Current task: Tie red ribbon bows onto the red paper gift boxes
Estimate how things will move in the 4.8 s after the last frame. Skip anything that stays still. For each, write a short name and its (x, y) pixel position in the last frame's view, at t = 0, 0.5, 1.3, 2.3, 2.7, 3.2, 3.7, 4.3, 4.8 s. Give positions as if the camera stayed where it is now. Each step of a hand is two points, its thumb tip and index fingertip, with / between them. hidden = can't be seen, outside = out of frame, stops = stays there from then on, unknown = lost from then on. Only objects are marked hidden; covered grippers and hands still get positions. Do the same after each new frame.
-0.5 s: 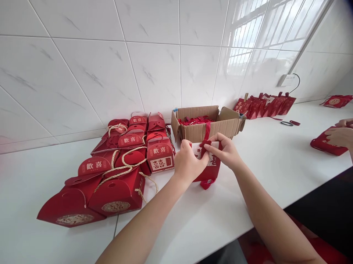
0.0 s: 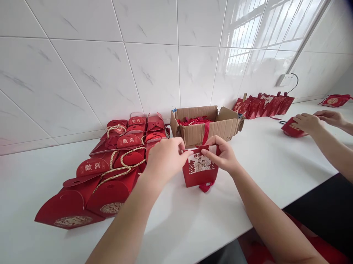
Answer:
red gift box with white illustrated flap: (200, 166) (199, 167) (190, 169) (194, 165) (194, 166) (193, 167) stops
left hand: (190, 151)/(184, 154) (185, 163)/(180, 158) (190, 146)/(186, 133) (182, 161)/(196, 160) (178, 167)/(194, 167) (175, 164)/(193, 166) (177, 162)/(191, 165) (177, 163)/(190, 165) (172, 164)/(189, 164)
right hand: (203, 151)/(209, 150) (202, 152)/(208, 151) (196, 175)/(201, 177) (198, 169)/(202, 169) (196, 167)/(202, 169) (196, 163)/(202, 166) (195, 164)/(196, 161) stops

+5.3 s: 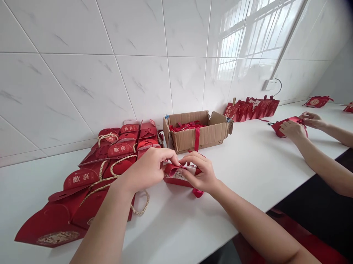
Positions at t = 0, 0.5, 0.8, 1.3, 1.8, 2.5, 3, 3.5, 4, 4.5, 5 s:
red gift box with white illustrated flap: (180, 175) (181, 175) (181, 175) (182, 175) (181, 175) (184, 180) (182, 184) (180, 182) (183, 179) (185, 189) (185, 189)
left hand: (161, 170)/(177, 169) (165, 168)/(177, 168) (168, 167)/(178, 167) (170, 167)/(179, 162) (173, 163)/(179, 154) (180, 180)/(166, 150) (183, 191)/(171, 173) (182, 192)/(172, 173) (181, 193)/(171, 173) (185, 199)/(177, 182) (185, 200)/(176, 184)
right hand: (182, 169)/(180, 167) (182, 167)/(184, 168) (183, 167)/(187, 169) (185, 166)/(188, 168) (183, 163)/(182, 160) (184, 159)/(184, 162) (179, 167)/(176, 165) (173, 157)/(178, 160) (196, 162)/(183, 159) (190, 177)/(188, 175) (190, 180)/(189, 182)

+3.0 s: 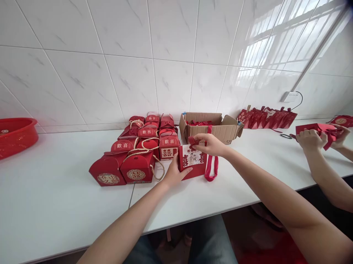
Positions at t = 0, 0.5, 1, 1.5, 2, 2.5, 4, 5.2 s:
red gift box with white illustrated flap: (192, 161) (189, 158) (191, 157) (192, 163) (192, 162) (192, 163) (193, 153) (190, 146)
left hand: (192, 167)/(184, 154) (191, 168)/(185, 154) (191, 168)/(184, 154) (193, 173)/(188, 161) (193, 174)/(187, 162) (193, 175)/(187, 162) (191, 168)/(184, 154) (187, 160)/(183, 152)
right hand: (193, 146)/(191, 145) (191, 137)/(193, 142) (206, 146)/(195, 145) (200, 155)/(199, 153) (200, 157)/(199, 157) (200, 158)/(197, 154) (199, 151)/(197, 146) (194, 158)/(192, 145)

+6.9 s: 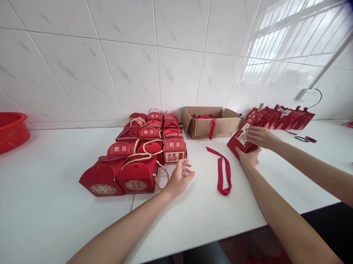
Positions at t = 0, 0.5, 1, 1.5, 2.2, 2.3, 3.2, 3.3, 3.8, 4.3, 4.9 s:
red gift box with white illustrated flap: (243, 139) (346, 100) stops
red gift box with gold emblem and rope handle: (138, 175) (138, 175) (138, 175) (138, 175) (176, 184) (180, 174) (161, 178) (152, 179) (153, 169) stops
cardboard box of red ribbons: (211, 122) (211, 122) (211, 122) (211, 122) (211, 122) (211, 122) (211, 122) (216, 122) (216, 122) (223, 120) (227, 128)
left hand: (193, 171)/(189, 162) (195, 175)/(193, 168) (196, 177)/(196, 172) unknown
right hand: (236, 147)/(255, 144) (234, 147)/(236, 146) (219, 144)/(219, 147) (148, 173)/(149, 166) (192, 167)/(190, 167) (192, 160)/(189, 162) (204, 133)/(204, 132) (209, 127)/(210, 119) (209, 132)/(209, 123) (211, 134)/(211, 128) (216, 130)/(220, 125)

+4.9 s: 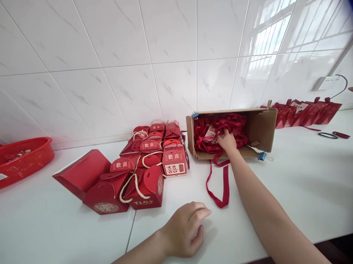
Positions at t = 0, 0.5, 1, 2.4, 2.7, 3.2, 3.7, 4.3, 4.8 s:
thin dark red ribbon: hidden hidden hidden hidden (205, 143) (197, 186) (198, 189) stops
left hand: (199, 230)/(211, 214) (196, 226)/(210, 211) (195, 222)/(209, 208) (206, 145)/(208, 145) (206, 141)/(206, 142) (197, 166)/(197, 171) (215, 169)/(215, 168) (212, 155)/(211, 152) (208, 150)/(207, 151)
right hand: (219, 136)/(224, 129) (222, 135)/(221, 133) (226, 136)/(230, 138) (226, 132)/(226, 135) (225, 133)/(225, 136) (222, 133)/(223, 136) (221, 133)/(223, 137) (223, 133)/(228, 136) (229, 138)/(235, 141)

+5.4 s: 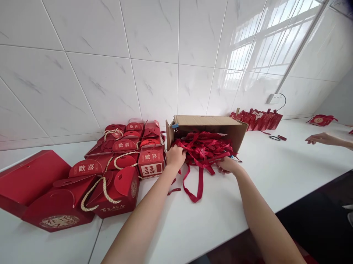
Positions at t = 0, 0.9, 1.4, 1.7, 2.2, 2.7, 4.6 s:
cardboard box of red ribbons: (206, 141) (201, 138) (200, 138) (197, 136) (201, 131) (195, 135) (195, 135)
left hand: (184, 150)/(184, 150) (184, 152)/(184, 152) (184, 152)/(184, 153) (183, 151)/(184, 151) (183, 143)/(184, 143) (189, 154)/(187, 146) (26, 158)/outside
right hand: (215, 164)/(217, 166) (213, 152)/(211, 152) (216, 148)/(211, 149) (211, 148)/(207, 149) (218, 143)/(222, 146) (214, 119)/(215, 114) unknown

